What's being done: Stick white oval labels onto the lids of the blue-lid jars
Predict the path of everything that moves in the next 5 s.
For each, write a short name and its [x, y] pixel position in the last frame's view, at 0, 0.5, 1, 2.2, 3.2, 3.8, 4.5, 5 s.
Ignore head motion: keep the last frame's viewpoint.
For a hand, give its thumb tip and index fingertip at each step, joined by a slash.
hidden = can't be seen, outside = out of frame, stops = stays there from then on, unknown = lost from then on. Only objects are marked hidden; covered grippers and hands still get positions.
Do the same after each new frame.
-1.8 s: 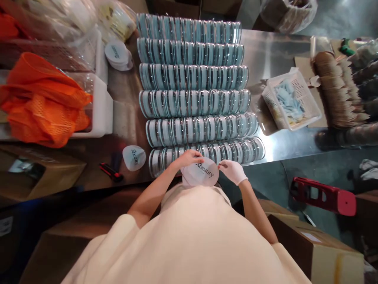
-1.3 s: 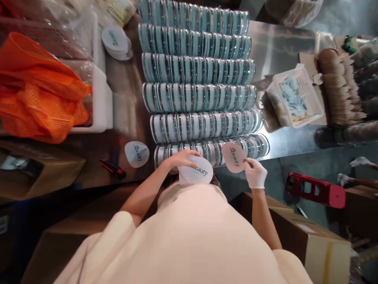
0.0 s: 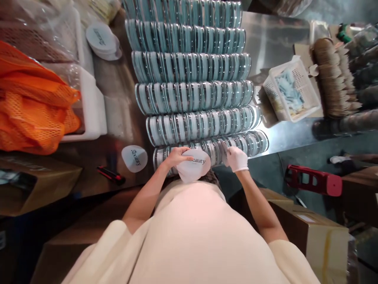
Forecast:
stack of white oval labels: [194, 165] [194, 166] [190, 176] [191, 176] [173, 171] [166, 180] [162, 174] [161, 171]
white oval label: hidden hidden hidden hidden hidden [193, 173] [194, 163] hidden
left hand: [194, 159]/[192, 154] [195, 159]/[192, 155] [194, 168]/[195, 163] [195, 166]/[190, 165] [176, 163]/[177, 159] [172, 172]/[177, 164] [165, 166]/[166, 163] [162, 163]/[163, 161]

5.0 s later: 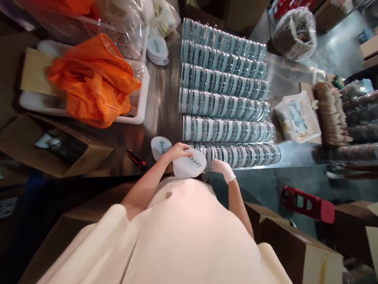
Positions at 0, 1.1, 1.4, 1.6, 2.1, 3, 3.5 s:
stack of white oval labels: [190, 163] [179, 169] [178, 168] [176, 167] [177, 164] [169, 166] [169, 168]
white oval label: hidden hidden hidden hidden hidden [200, 162] [190, 159]
left hand: [194, 156]/[191, 155] [184, 162]/[192, 153] [185, 161]/[193, 150] [184, 160]/[194, 151] [186, 156]/[185, 154] [182, 159]/[191, 148] [183, 161]/[191, 148]

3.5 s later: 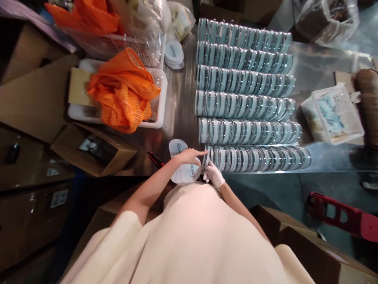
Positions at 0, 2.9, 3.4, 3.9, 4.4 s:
stack of white oval labels: [187, 172] [173, 149] stops
left hand: [199, 165]/[207, 152] [214, 157]/[205, 152] [286, 173]/[293, 161] [287, 173]/[294, 161] [277, 172]/[283, 160]
right hand: [207, 166]/[202, 164] [301, 161]/[296, 158] [298, 154]/[297, 154] [285, 178]/[280, 178] [290, 152]/[287, 153]

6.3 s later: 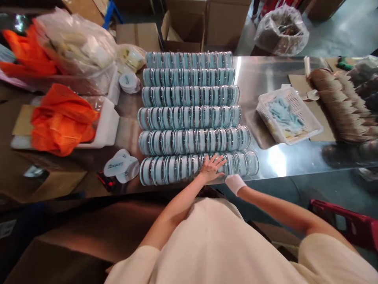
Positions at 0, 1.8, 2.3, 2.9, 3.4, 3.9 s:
left hand: [224, 173]/[226, 161] [214, 174]/[214, 161] [201, 172]/[202, 161] [203, 172]/[204, 161] [187, 175]/[189, 164] unknown

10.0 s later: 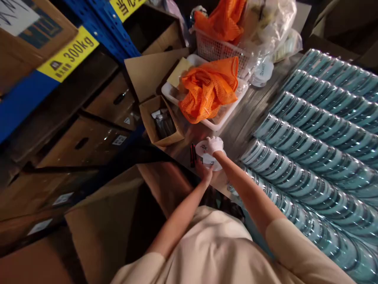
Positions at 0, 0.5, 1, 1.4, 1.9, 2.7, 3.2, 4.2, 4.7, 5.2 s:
stack of white oval labels: [206, 148] [213, 157] [226, 154] [221, 155] [217, 157] [229, 205] [254, 240] [328, 263] [325, 264] [323, 264]
white oval label: [214, 162] [214, 162] [212, 145] [213, 152] hidden hidden hidden hidden hidden hidden
white oval label: hidden hidden hidden hidden hidden hidden hidden outside outside [364, 278]
left hand: [212, 162]/[201, 157] [206, 165]/[204, 161] [209, 147]/[203, 141] [208, 155]/[208, 156] [212, 163]/[208, 160] [234, 186]/[234, 183] [276, 238]/[273, 227] [350, 265]/[333, 249] [346, 265]/[328, 248] [345, 266]/[326, 248]
right hand: [204, 150]/[208, 138] [218, 157]/[224, 155] [231, 157]/[233, 158] [227, 160]/[228, 158] [224, 159]/[225, 159] [242, 218]/[240, 206] [273, 254]/[271, 237] outside outside [370, 278]/[356, 271]

